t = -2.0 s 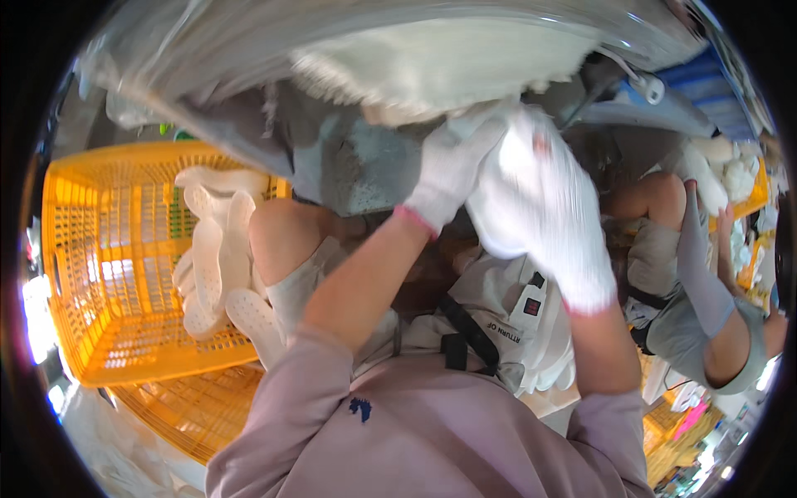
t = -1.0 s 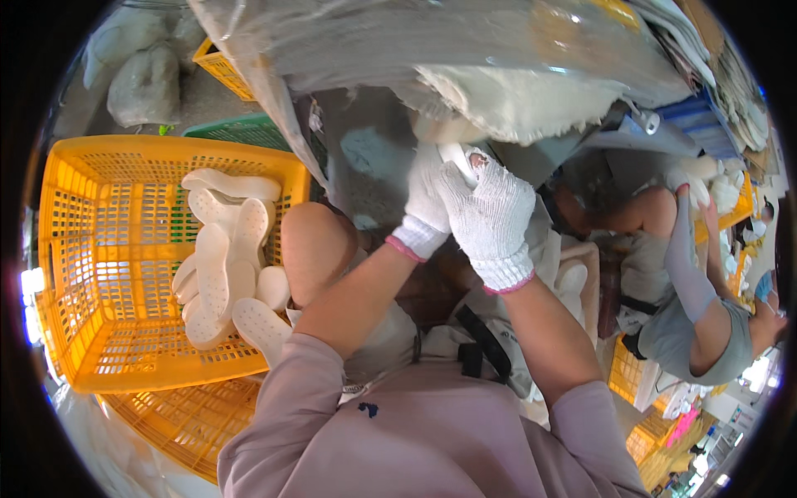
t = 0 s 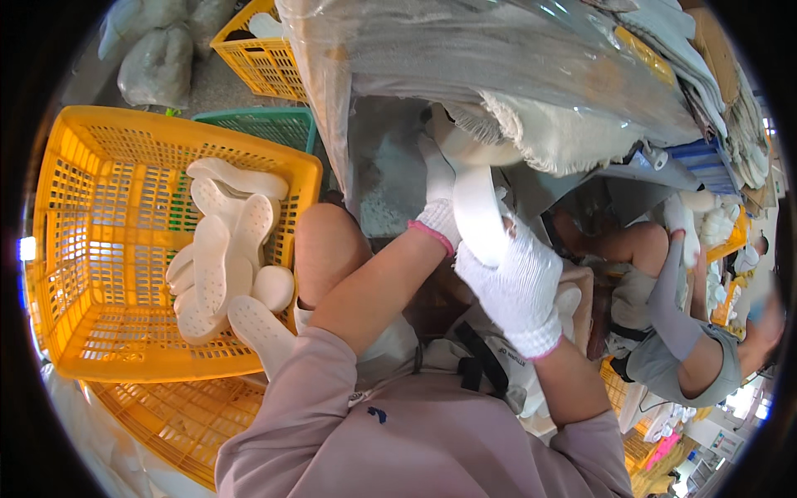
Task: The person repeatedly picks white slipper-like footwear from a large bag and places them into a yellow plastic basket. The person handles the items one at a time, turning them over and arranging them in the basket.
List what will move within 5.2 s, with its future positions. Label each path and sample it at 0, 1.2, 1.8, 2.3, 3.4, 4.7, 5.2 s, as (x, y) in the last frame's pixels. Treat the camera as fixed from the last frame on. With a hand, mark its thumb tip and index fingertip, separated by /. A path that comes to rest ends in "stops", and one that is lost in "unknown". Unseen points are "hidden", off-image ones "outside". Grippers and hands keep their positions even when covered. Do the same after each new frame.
white perforated shoe sole: (477, 209) (478, 190) (475, 185) (587, 326) hidden hidden hidden
white perforated shoe sole: (212, 264) (212, 264) (212, 264) (212, 264) (565, 233) (521, 154) (501, 240)
left hand: (440, 138)/(475, 147) (456, 161)/(449, 148) (415, 123)/(460, 121) (301, 217)/(282, 201) (528, 174)/(535, 165) (504, 130)/(507, 136) (524, 185)/(515, 171)
right hand: (467, 249)/(478, 226) (469, 238)/(470, 218) (503, 179)/(496, 168) (573, 347)/(589, 333) (588, 279)/(596, 253) (561, 172)/(578, 164) (538, 179)/(545, 171)

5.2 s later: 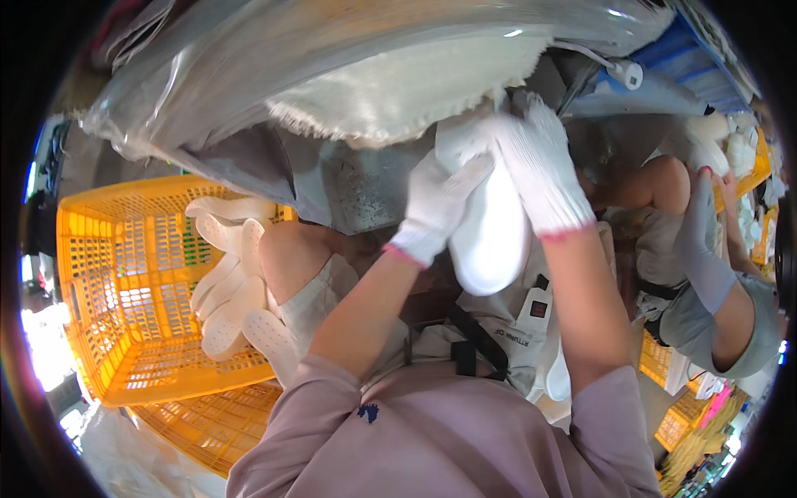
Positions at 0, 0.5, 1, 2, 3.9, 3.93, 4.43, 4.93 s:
white perforated shoe sole: (486, 212) (441, 197) (438, 169) (456, 225) (411, 190) (413, 190) (434, 170) (461, 217)
left hand: (476, 149)/(470, 137) (382, 135)/(441, 134) (405, 128)/(438, 128) (396, 111)/(448, 122) (387, 144)/(375, 138) (387, 144)/(373, 136) (396, 148)/(398, 142) (386, 136)/(425, 132)
right hand: (481, 140)/(496, 128) (431, 240)/(415, 204) (423, 201)/(435, 196) (381, 201)/(390, 192) (375, 156)/(392, 163) (376, 154)/(391, 161) (378, 167)/(393, 157) (434, 232)/(425, 181)

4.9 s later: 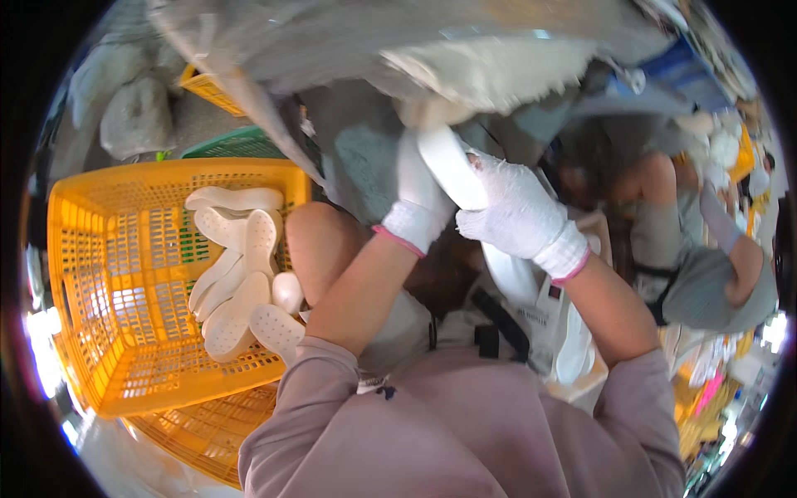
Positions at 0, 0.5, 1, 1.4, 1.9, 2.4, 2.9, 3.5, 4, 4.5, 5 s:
white perforated shoe sole: (476, 205) (455, 191) (444, 151) (455, 159) (478, 241) (576, 293) (628, 369) hidden hidden hidden hidden
white perforated shoe sole: (279, 332) (279, 332) (279, 332) (279, 332) (279, 332) (309, 372) (250, 343) (482, 234) (520, 127) (514, 177) (472, 140)
left hand: (415, 123)/(450, 122) (384, 128)/(425, 123) (391, 108)/(415, 111) (412, 105)/(468, 105) (409, 186)/(449, 170) (286, 322)/(267, 315) (242, 323)/(245, 318) (444, 191)/(449, 194) (454, 106)/(459, 109) (498, 135)/(490, 129) (427, 135)/(403, 129)
right hand: (467, 213)/(456, 166) (457, 239)/(462, 201) (443, 183)/(447, 170) (481, 217)/(476, 196) (495, 279)/(513, 231) (571, 301)/(576, 289) (620, 387)/(626, 383) (533, 290)/(546, 256) (538, 150)/(538, 137) (524, 165)/(528, 137) (525, 102)/(521, 107)

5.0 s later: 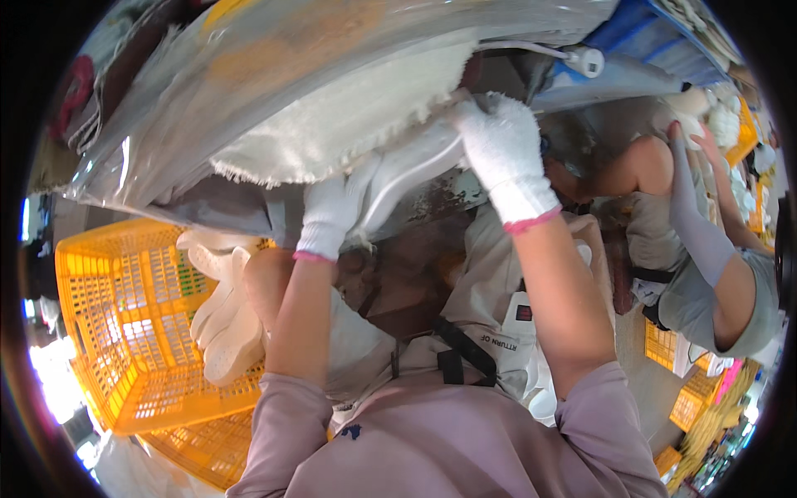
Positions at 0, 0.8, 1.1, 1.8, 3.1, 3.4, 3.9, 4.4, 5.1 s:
white perforated shoe sole: (405, 168) (381, 188) (383, 185) (387, 248) (384, 192) (410, 269) (436, 251) (609, 362) hidden
left hand: (372, 164)/(355, 158) (348, 147)/(375, 136) (396, 170)/(384, 155) (340, 164)/(382, 163) (365, 168)/(395, 162) (367, 166)/(397, 172) (361, 177)/(391, 164) (430, 206)/(435, 213) (263, 267)/(230, 247)
right hand: (458, 115)/(464, 118) (387, 220)/(388, 207) (377, 202)/(394, 194) (370, 282)/(376, 239) (354, 211)/(385, 179) (371, 270)/(375, 219) (467, 288)/(488, 249) (584, 384)/(597, 382) (663, 286)/(661, 279)

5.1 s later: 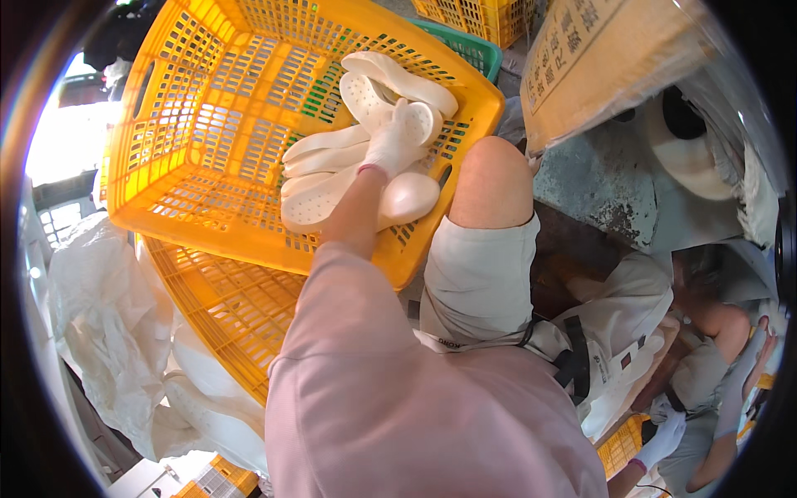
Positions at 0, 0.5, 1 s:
white perforated shoe sole: (346, 189) (640, 283) (725, 240)
left hand: (424, 146)/(401, 103) (622, 235)/(624, 226) (686, 168)/(694, 175)
right hand: (677, 418)/(678, 412) (672, 344)/(675, 319) (712, 249)/(722, 238)

